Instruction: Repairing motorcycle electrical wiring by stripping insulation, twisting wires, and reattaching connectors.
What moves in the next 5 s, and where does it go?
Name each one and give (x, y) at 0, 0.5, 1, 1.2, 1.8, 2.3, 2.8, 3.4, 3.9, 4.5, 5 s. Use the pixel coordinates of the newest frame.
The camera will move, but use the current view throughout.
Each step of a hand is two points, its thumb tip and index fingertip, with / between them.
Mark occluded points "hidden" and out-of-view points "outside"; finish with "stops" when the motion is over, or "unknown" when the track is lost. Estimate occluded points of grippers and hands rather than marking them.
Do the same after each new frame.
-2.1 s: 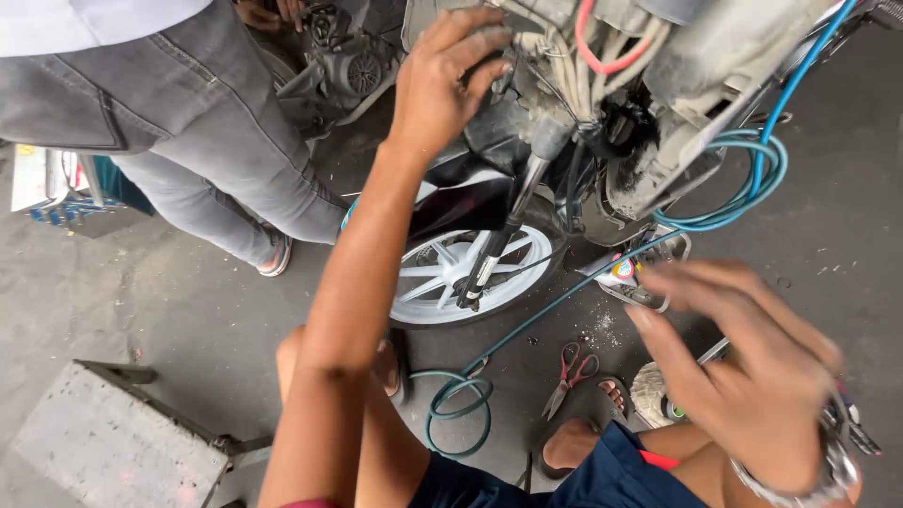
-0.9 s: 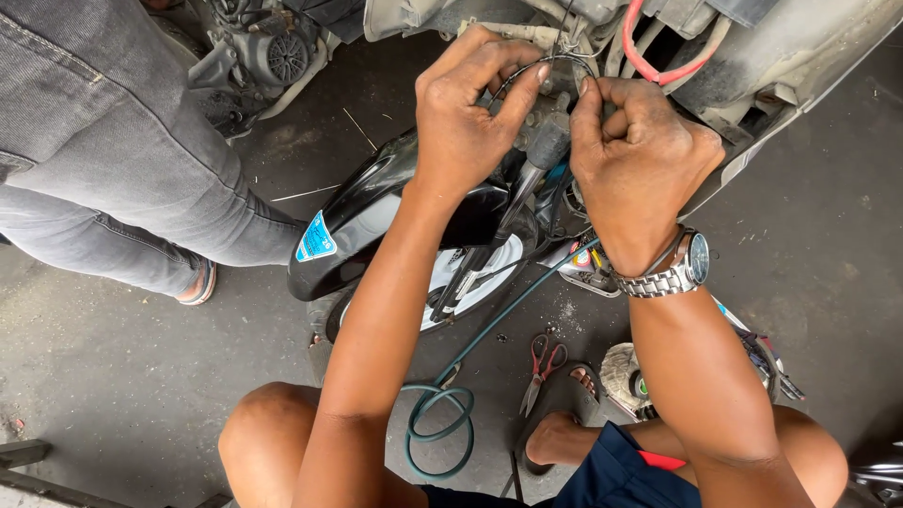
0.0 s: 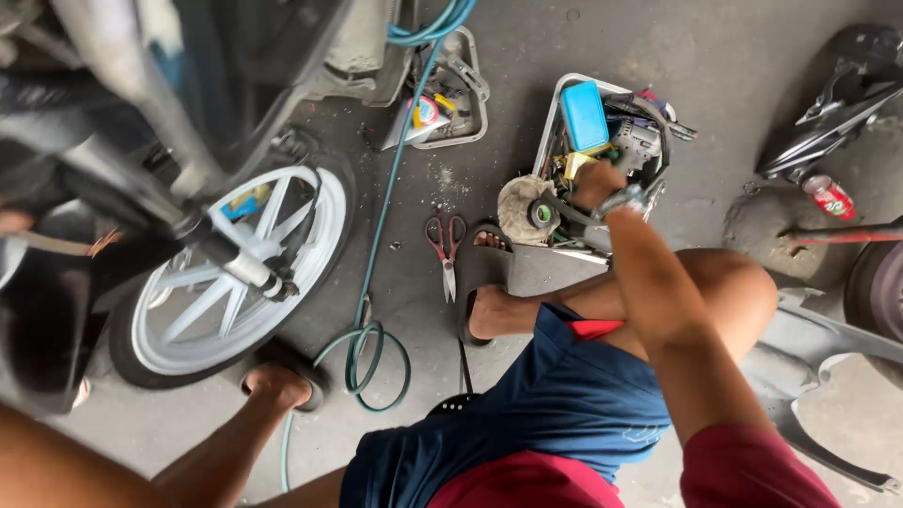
black wire with bare copper ends: (49, 243) outside outside outside (56, 256) outside outside outside outside outside outside
yellow-handled wire stripper pliers: (442, 102) (442, 102) (442, 102) (440, 109) (509, 102) (267, 278) (50, 300) (121, 321) (108, 291) (90, 304) (207, 278)
left hand: (259, 337)/(255, 334) (310, 381)/(295, 385) (313, 386)/(301, 387) (283, 385)/(280, 374) (16, 243)/outside outside outside outside (15, 396)/outside (50, 374)/outside outside
right hand: (575, 183)/(580, 183) (572, 200)/(586, 196) (472, 145)/(483, 140) (419, 119)/(430, 127) (493, 129)/(499, 121) (270, 295)/(246, 283) (18, 342)/(66, 304) (100, 355)/(103, 313) (95, 325)/(135, 299) (49, 365)/(71, 313) (115, 324)/(118, 260)

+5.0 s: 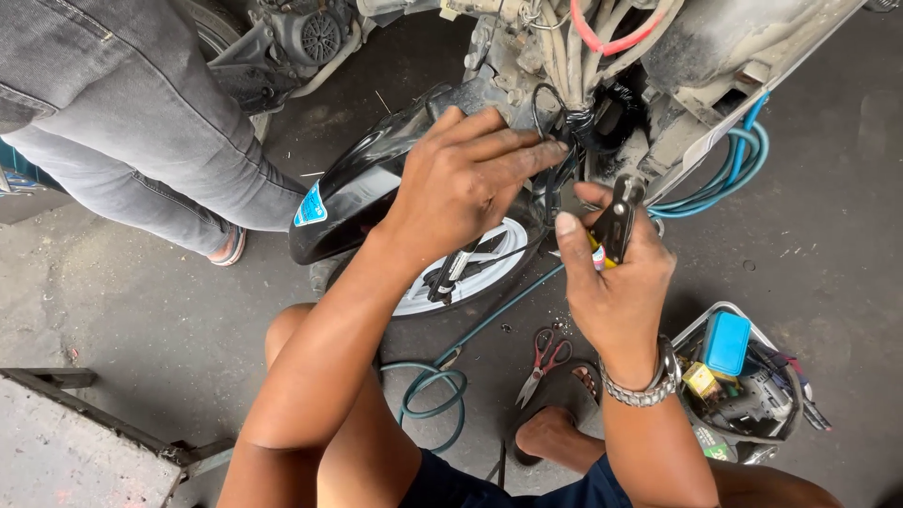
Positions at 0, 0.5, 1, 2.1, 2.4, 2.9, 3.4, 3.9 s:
black wire with bare copper ends: (539, 124) (561, 146) (567, 146) (582, 153) (582, 147) (578, 120) (500, 60) (526, 50)
yellow-handled wire stripper pliers: (614, 229) (613, 192) (578, 192) (581, 193) (584, 182) (586, 211) (669, 335) hidden
left hand: (540, 160)/(563, 148) (550, 155)/(573, 153) (552, 151)/(559, 136) (571, 155)/(565, 144) (566, 145)/(566, 144) (566, 137)/(568, 125) (509, 64)/(517, 55) (518, 64)/(515, 44)
right hand: (568, 216)/(579, 191) (567, 173)/(577, 174) (556, 197)/(554, 196) (564, 187)/(569, 183) (565, 184)/(558, 184) (574, 201)/(576, 184) (646, 339)/(686, 335) (693, 381)/(702, 386)

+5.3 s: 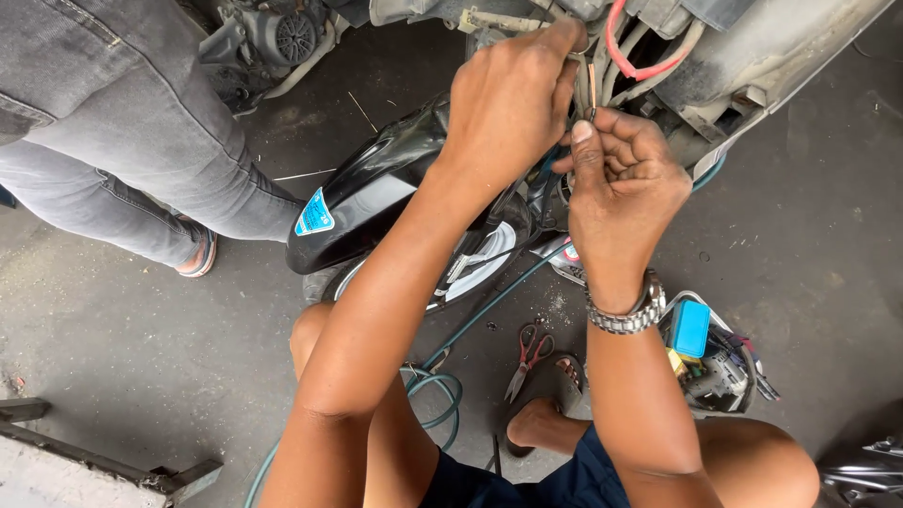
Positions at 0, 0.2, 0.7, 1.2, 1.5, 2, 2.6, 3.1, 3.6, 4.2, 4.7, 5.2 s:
black wire with bare copper ends: (591, 113) (589, 111) (590, 91) (582, 65) (580, 63) hidden hidden hidden (568, 78) (572, 87) stops
left hand: (563, 69)/(572, 49) (564, 61)/(567, 51) (569, 50)/(575, 49) (568, 55)/(574, 52) (563, 70)/(579, 33) (531, 35)/(540, 56) (492, 51)/(495, 71) unknown
right hand: (580, 123)/(587, 120) (583, 124)/(577, 124) (584, 108)/(571, 107) (579, 75)/(581, 54) (575, 73)/(578, 54) (573, 73)/(572, 58) (573, 82)/(573, 63) (571, 81)/(563, 79) (565, 101)/(571, 78) (580, 100)/(576, 77) stops

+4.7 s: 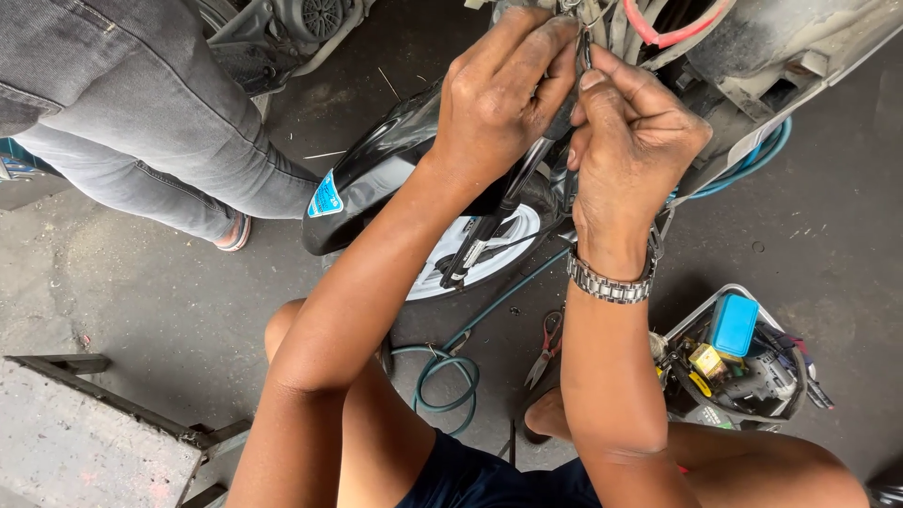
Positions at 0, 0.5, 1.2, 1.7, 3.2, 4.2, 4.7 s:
left hand: (574, 37)/(569, 26) (574, 53)/(572, 35) (571, 49)/(570, 25) (584, 27)/(584, 1) (590, 3)/outside (565, 10)/outside (545, 3)/(563, 5)
right hand: (594, 72)/(593, 47) (594, 71)/(591, 50) (601, 71)/(601, 42) (603, 75)/(603, 43) (566, 92)/(613, 23) (556, 137)/(597, 15) (572, 96)/(602, 19)

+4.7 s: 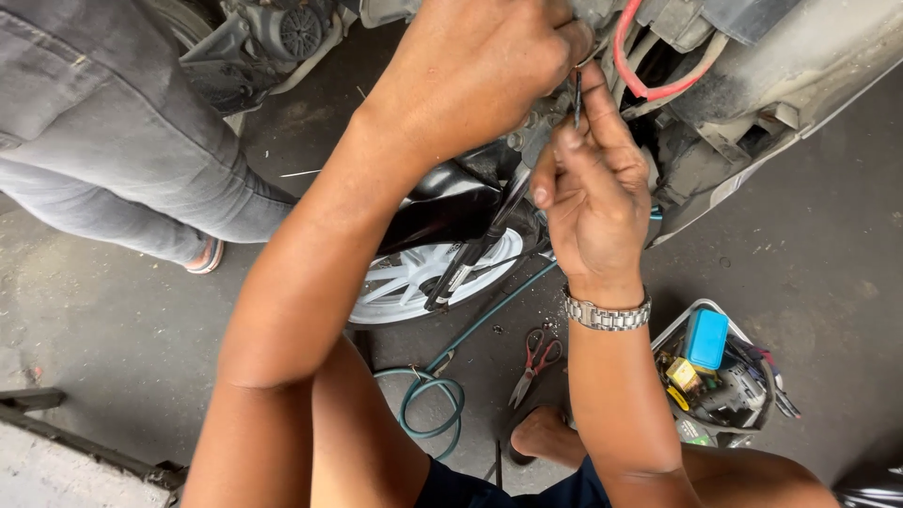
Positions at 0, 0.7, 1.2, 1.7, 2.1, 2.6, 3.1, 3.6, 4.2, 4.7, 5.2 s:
black wire with bare copper ends: (577, 99) (586, 105) (583, 109) (581, 133) (570, 108) (572, 82) (567, 78) (556, 91) (571, 108) (584, 124) (578, 129)
left hand: (536, 54)/(552, 56) (568, 91)/(562, 87) (572, 100)/(576, 88) (575, 104)/(576, 86) (556, 101)/(577, 99) (561, 91)/(577, 77) (542, 96)/(566, 78) (549, 104)/(564, 99) (580, 85)/(557, 100) (577, 100)/(562, 101) (576, 112)/(562, 104)
right hand: (562, 142)/(588, 69) (592, 130)/(588, 109) (595, 136)/(591, 103) (567, 157)/(588, 108) (557, 164)/(564, 121) (577, 95)/(580, 83) (588, 92)/(582, 98) (592, 112)/(592, 102) (580, 153)/(584, 190) (579, 158)/(577, 150) (575, 190)/(573, 176)

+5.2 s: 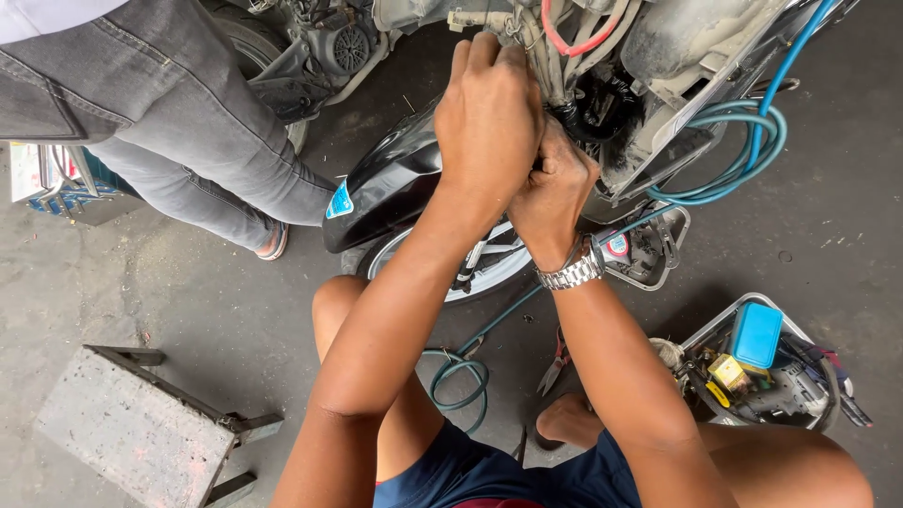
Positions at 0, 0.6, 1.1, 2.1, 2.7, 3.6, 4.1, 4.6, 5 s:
black wire with bare copper ends: (519, 90) (517, 97) (517, 89) (517, 75) (522, 95) (519, 93) (536, 104) hidden hidden
left hand: (525, 78)/(515, 72) (531, 78)/(531, 73) (511, 79)/(505, 56) (533, 71)/(516, 44) (516, 65)/(531, 71) (532, 50)/(530, 55) (487, 74)/(494, 79) unknown
right hand: (519, 141)/(518, 129) (516, 126)/(524, 101) (511, 131)/(529, 95) (513, 142)/(535, 100) (508, 145)/(527, 102) (505, 146)/(530, 103) (537, 330)/(534, 322) (657, 381)/(666, 394) (654, 378)/(665, 381)

